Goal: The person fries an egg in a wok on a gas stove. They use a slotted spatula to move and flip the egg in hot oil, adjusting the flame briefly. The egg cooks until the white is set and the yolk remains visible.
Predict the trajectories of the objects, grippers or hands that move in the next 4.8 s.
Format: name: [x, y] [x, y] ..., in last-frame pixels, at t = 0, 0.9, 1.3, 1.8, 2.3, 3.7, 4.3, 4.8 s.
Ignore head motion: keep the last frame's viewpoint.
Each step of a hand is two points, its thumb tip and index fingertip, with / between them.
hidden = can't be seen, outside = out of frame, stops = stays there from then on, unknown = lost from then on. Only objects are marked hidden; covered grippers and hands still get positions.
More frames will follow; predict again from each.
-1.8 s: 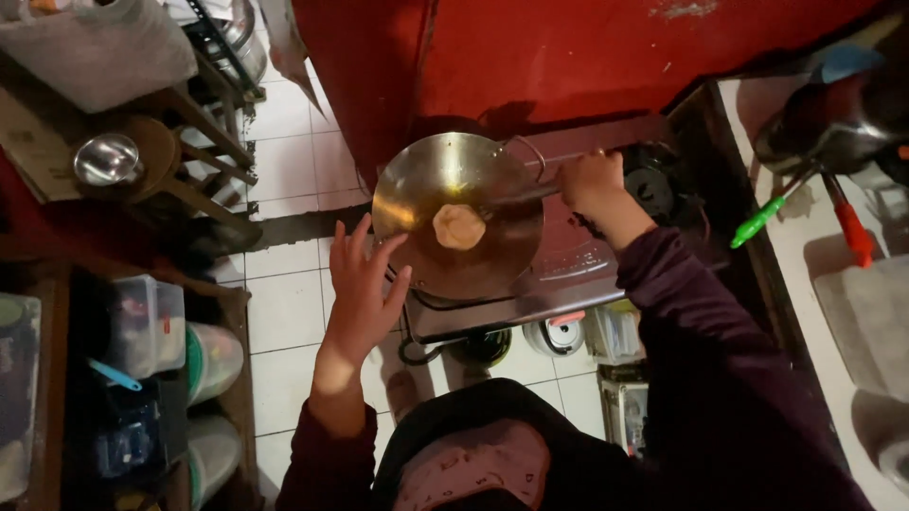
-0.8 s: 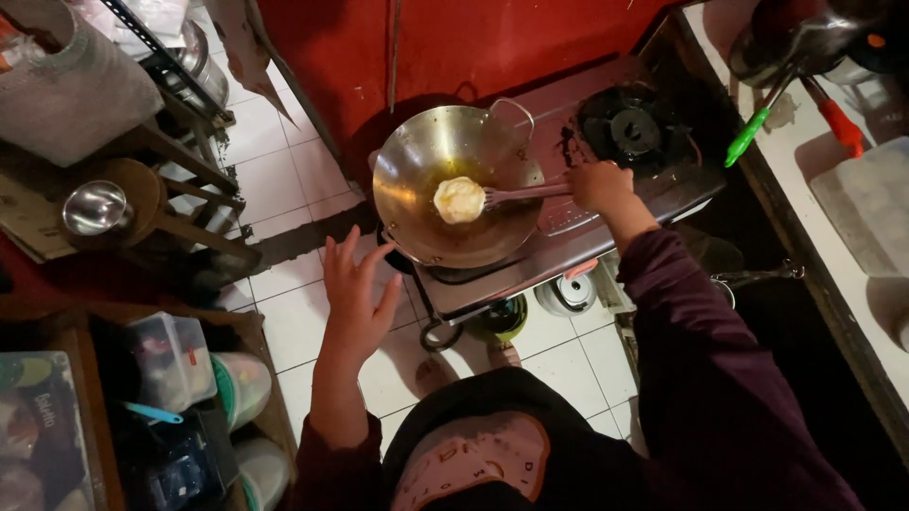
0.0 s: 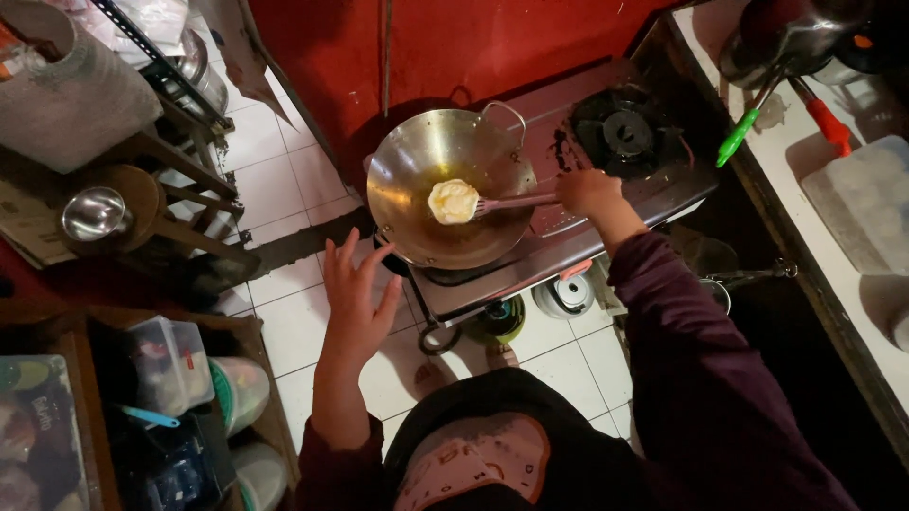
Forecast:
slotted metal spatula: [521, 202] [522, 204] [520, 195] [516, 184] [516, 204] [493, 236] stops
right hand: [563, 194]/[571, 193] [569, 194]/[573, 200] [566, 188]/[572, 188] [564, 174]/[568, 174] [562, 200]/[561, 193] [530, 260]/[536, 266] [532, 264]/[540, 265] [524, 261]/[531, 264]

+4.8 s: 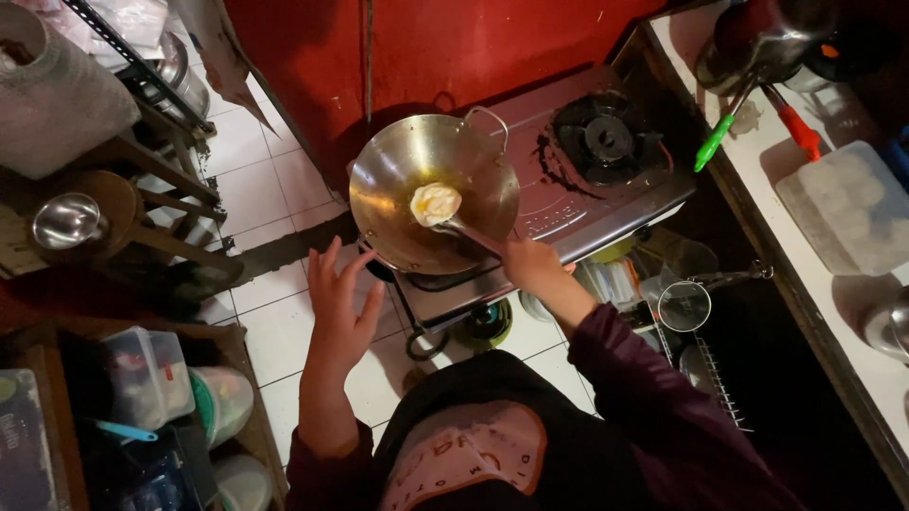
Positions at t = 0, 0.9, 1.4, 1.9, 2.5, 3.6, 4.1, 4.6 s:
slotted metal spatula: [479, 238] [508, 229] [534, 226] [488, 248] [486, 231] [473, 245] [453, 242] [444, 247]
left hand: [380, 284]/[374, 254] [384, 286]/[378, 258] [401, 286]/[393, 254] [396, 285]/[389, 255] [387, 291]/[380, 261] [402, 279]/[392, 250] [383, 278]/[376, 247] [355, 278]/[353, 247]
right hand: [510, 264]/[516, 267] [544, 245]/[554, 249] [564, 242]/[568, 247] [533, 267]/[534, 276] [533, 256]/[535, 259] [515, 272]/[516, 278] [484, 268]/[478, 265] [467, 284]/[467, 279]

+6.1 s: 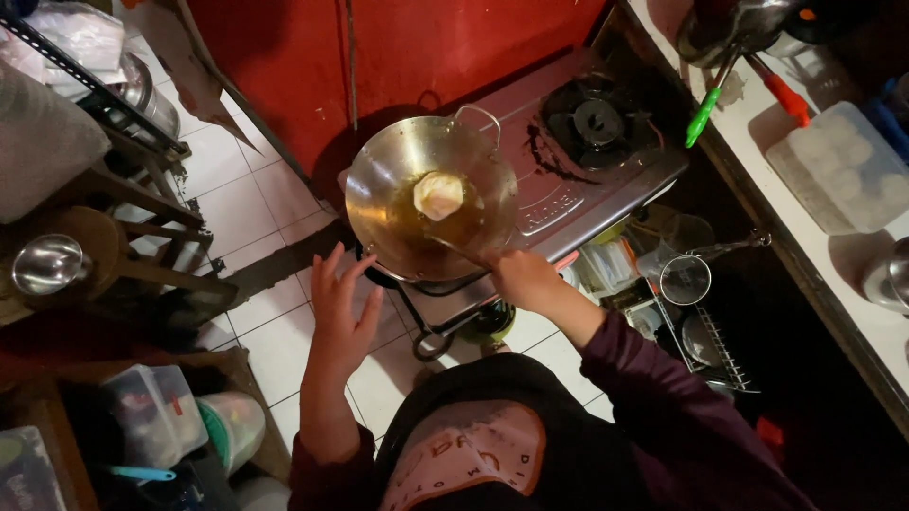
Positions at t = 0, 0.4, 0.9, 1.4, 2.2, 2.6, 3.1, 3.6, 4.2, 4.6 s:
fried egg: [439, 194] [441, 194] [443, 196] [434, 203] [428, 212] [426, 209] [443, 210] [443, 220] [427, 226] [425, 222]
slotted metal spatula: [464, 253] [501, 205] [503, 189] [506, 197] [508, 203] [448, 236] [469, 203] [498, 204] [516, 246] [471, 245]
left hand: [379, 290]/[375, 259] [397, 294]/[391, 262] [411, 301]/[401, 273] [414, 304]/[405, 276] [411, 310]/[402, 279] [412, 313]/[402, 283] [406, 316]/[396, 285] [406, 314]/[397, 285] [405, 308]/[396, 279] [403, 306]/[394, 274]
right hand: [491, 276]/[498, 273] [529, 247]/[544, 253] [536, 208]/[545, 206] [538, 219]/[550, 216] [535, 226]/[542, 227] [498, 266]/[504, 263] [507, 233]/[506, 231] [533, 226]/[534, 213] [541, 265]/[558, 261] [519, 266]/[519, 263]

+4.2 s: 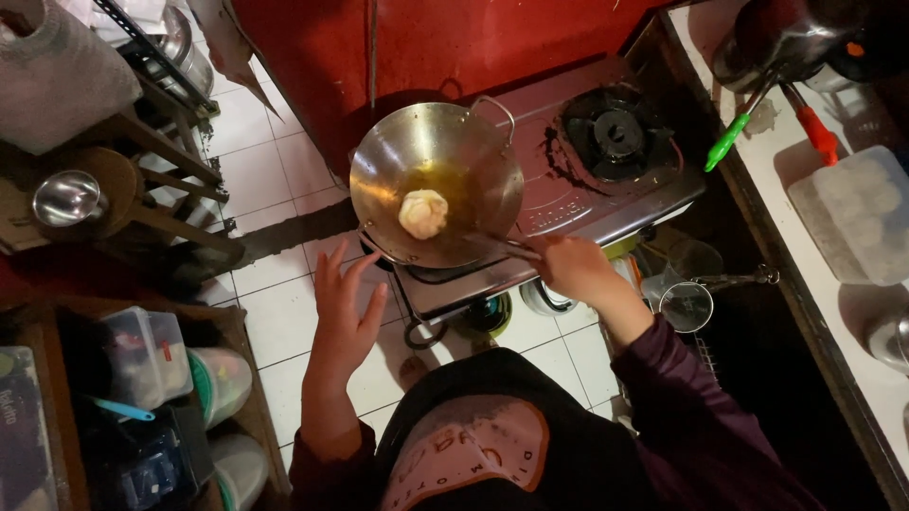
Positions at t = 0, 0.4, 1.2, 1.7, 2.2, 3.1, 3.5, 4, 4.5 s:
fried egg: [423, 213] [423, 209] [441, 192] [444, 192] [436, 207] [441, 195] [448, 194] [450, 199] [436, 206]
slotted metal spatula: [508, 246] [466, 239] [488, 167] [494, 192] [519, 196] [474, 225] [521, 202] [520, 212] [507, 211]
right hand: [530, 269]/[549, 267] [510, 266]/[511, 264] [538, 204]/[538, 202] [532, 226]/[538, 220] [545, 228]/[549, 217] [508, 275]/[517, 265] [538, 231]/[544, 230] [536, 229]/[542, 231] [517, 244]/[529, 248]

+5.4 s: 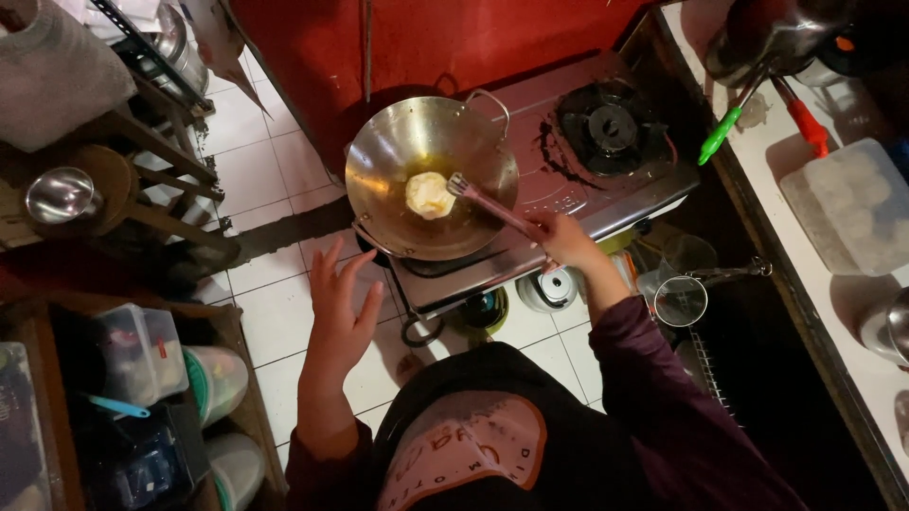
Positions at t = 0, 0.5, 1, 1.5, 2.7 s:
slotted metal spatula: [496, 207] [496, 184] [506, 181] [494, 206] [489, 206]
right hand: [523, 229]/[524, 224] [528, 220]/[533, 219] [532, 229]/[538, 220] [506, 248]/[520, 245] [517, 250]/[524, 244]

